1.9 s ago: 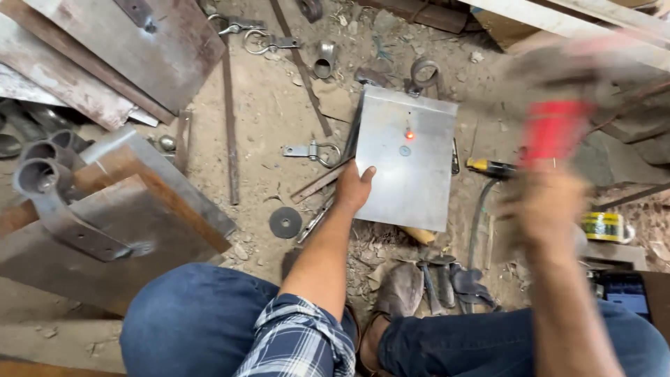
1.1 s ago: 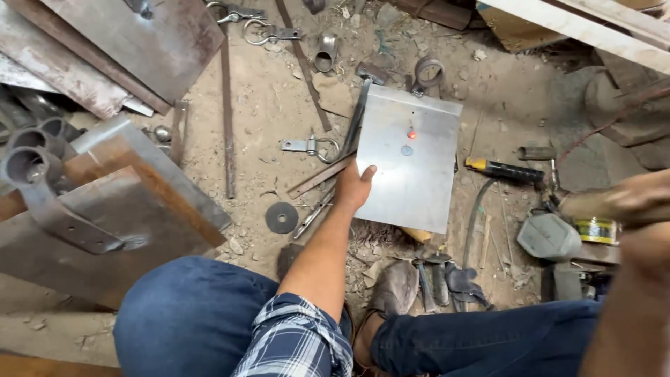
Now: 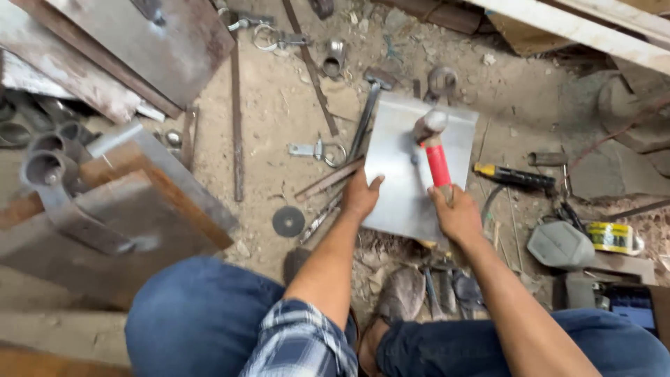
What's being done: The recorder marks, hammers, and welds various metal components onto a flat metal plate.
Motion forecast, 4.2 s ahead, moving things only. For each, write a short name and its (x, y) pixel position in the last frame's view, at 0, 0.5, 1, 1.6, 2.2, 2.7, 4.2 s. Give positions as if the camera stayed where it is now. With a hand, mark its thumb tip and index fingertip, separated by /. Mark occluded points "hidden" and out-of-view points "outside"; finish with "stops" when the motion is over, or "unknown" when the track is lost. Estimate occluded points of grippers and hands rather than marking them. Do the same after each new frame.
steel plate with ring socket: (410, 171) (416, 168) (413, 169) (422, 182) (419, 173) (419, 171) (405, 120)
hammer with red-banded wooden handle: (438, 165) (631, 190) (531, 162) (508, 179) (511, 241) (494, 248) (575, 274)
left hand: (382, 177)/(367, 164) (383, 177)/(373, 173) (380, 178)/(370, 172) (388, 190)/(373, 170) (383, 178)/(377, 172) (379, 175)/(376, 170) (394, 119)/(387, 130)
right hand: (428, 189)/(445, 188) (516, 206)/(519, 215) (512, 187)/(505, 198) (470, 186)/(469, 201) (488, 253)/(505, 256) (466, 265)/(485, 255) (465, 186)/(444, 187)

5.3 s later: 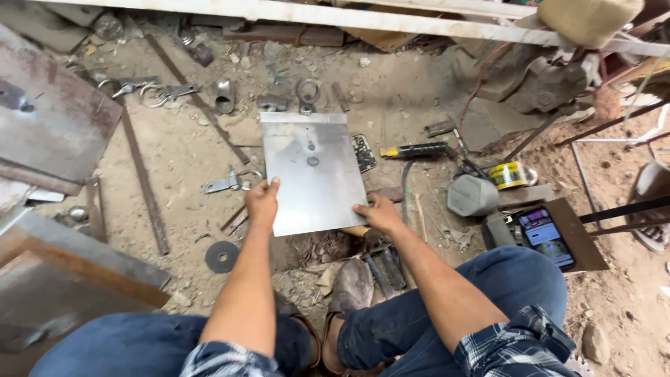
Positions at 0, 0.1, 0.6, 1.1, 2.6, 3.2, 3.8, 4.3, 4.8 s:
left hand: (280, 178)/(281, 184) (280, 184)/(282, 187) (289, 191)/(284, 186) (290, 192)/(285, 187) (291, 192)/(286, 187) (291, 188)/(288, 184) (289, 190)/(285, 187) (287, 191)/(285, 188) (283, 184)/(285, 194)
right hand: (356, 204)/(363, 203) (355, 211)/(364, 203) (356, 214)/(370, 200) (486, 136)/(461, 138) (349, 182)/(353, 191) (399, 135)/(377, 155) (387, 204)/(381, 183) (537, 155)/(491, 154) (362, 172)/(376, 174)

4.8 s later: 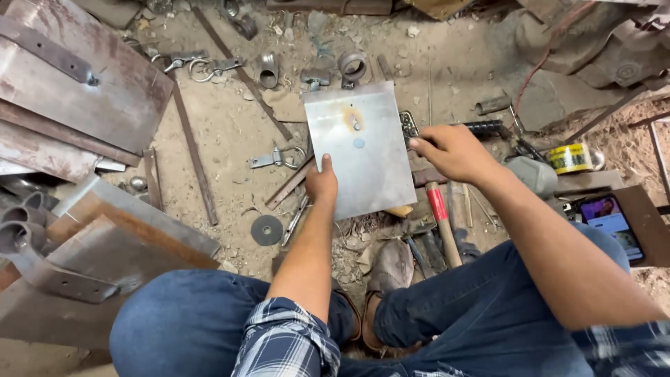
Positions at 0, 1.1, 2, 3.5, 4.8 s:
steel plate with ring socket: (359, 151) (382, 134) (391, 143) (362, 159) (321, 148)
left hand: (327, 156)/(328, 167) (373, 149)/(377, 168) (366, 143)/(380, 147) (338, 158)/(326, 163) (327, 156)/(334, 169)
right hand: (412, 143)/(425, 146) (368, 199)/(381, 192) (403, 181)/(405, 182) (403, 165)/(402, 168) (403, 132)/(394, 125)

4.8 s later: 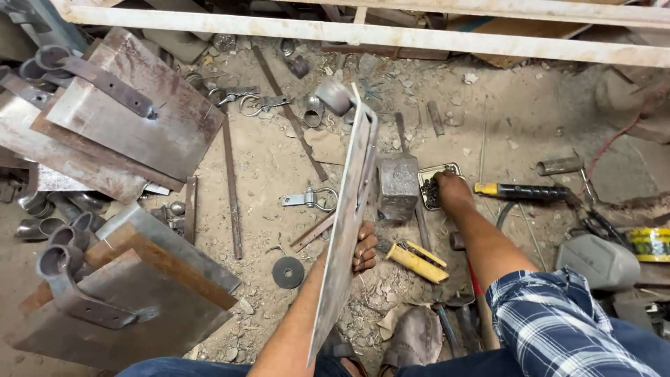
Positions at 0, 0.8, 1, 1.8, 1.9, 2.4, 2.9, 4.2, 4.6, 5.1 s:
steel plate with ring socket: (345, 215) (366, 223) (379, 223) (427, 233) (416, 234) (387, 236) (390, 236) (390, 236) (392, 227) (393, 231)
left hand: (350, 224)/(357, 239) (374, 229)/(377, 244) (391, 227)/(389, 244) (385, 220)/(383, 212) (375, 221)/(373, 214) (353, 230)/(350, 233) (355, 229)/(351, 234) (354, 227)/(348, 229) (353, 219)/(346, 222) (357, 224)/(350, 226)
right hand: (446, 189)/(436, 179) (436, 155)/(435, 147) (430, 171)/(427, 161) (474, 161)/(461, 155) (462, 162)/(450, 157) (426, 168)/(411, 164) (419, 175)/(404, 174) (468, 180)/(421, 176) (471, 177)/(426, 170) (454, 183)/(427, 177)

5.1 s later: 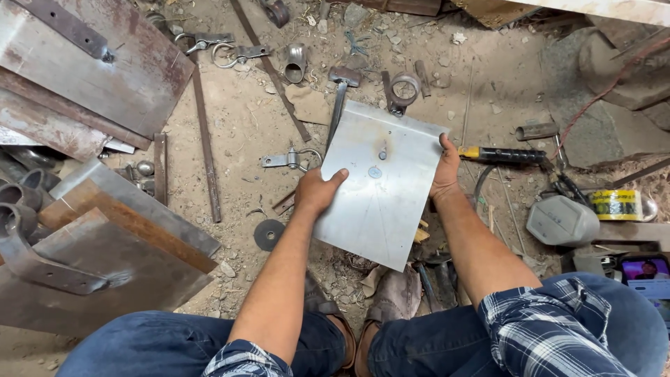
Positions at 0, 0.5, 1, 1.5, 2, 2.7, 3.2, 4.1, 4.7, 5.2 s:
steel plate with ring socket: (381, 182) (380, 180) (378, 176) (375, 179) (372, 184) (364, 185) (371, 187) (373, 188) (371, 182) (367, 178)
hammer with red-banded wooden handle: (456, 236) (456, 236) (456, 236) (456, 236) (458, 226) (394, 170) (386, 166) (390, 162) (469, 220) (451, 231)
left hand: (346, 174)/(338, 177) (345, 173)/(337, 177) (346, 169)/(337, 173) (343, 173)/(335, 176) (340, 177)/(328, 181) (338, 175)/(321, 178) (340, 177)/(329, 174) (343, 181)/(329, 173) (343, 177)/(329, 179) (336, 174)/(326, 180)
right hand: (443, 134)/(415, 130) (425, 138)/(422, 142) (442, 247)/(452, 245) (468, 244)/(474, 241) (458, 229)/(467, 234) (409, 162)/(411, 185) (400, 166)/(411, 186) (404, 158)/(414, 181) (468, 221)/(485, 224) (430, 258)/(436, 250)

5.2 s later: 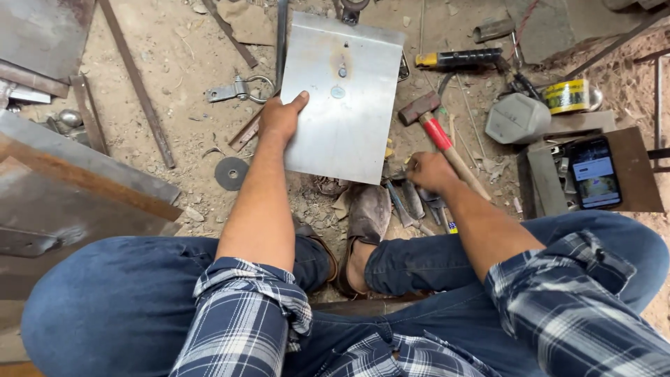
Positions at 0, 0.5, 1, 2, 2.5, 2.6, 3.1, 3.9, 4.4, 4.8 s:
steel chisel: (399, 204) (399, 204) (398, 209) (382, 52) (343, 77) (358, 63) (379, 54) (359, 68) (357, 49) (357, 63)
left hand: (306, 95)/(296, 105) (308, 94)/(297, 102) (309, 93)/(296, 105) (308, 98)/(297, 100) (310, 98)/(297, 102) (309, 97)/(294, 102) (302, 86)/(282, 93) (305, 89)/(284, 95) (305, 92)/(288, 98) (304, 90)/(287, 100)
right hand: (409, 175)/(413, 167) (390, 188)/(389, 182) (392, 196)/(386, 178) (410, 70)/(399, 53) (382, 96)/(363, 74) (388, 92)/(368, 67) (400, 81)/(386, 59) (392, 89)/(378, 65) (374, 68)/(375, 57) (374, 78)/(373, 68)

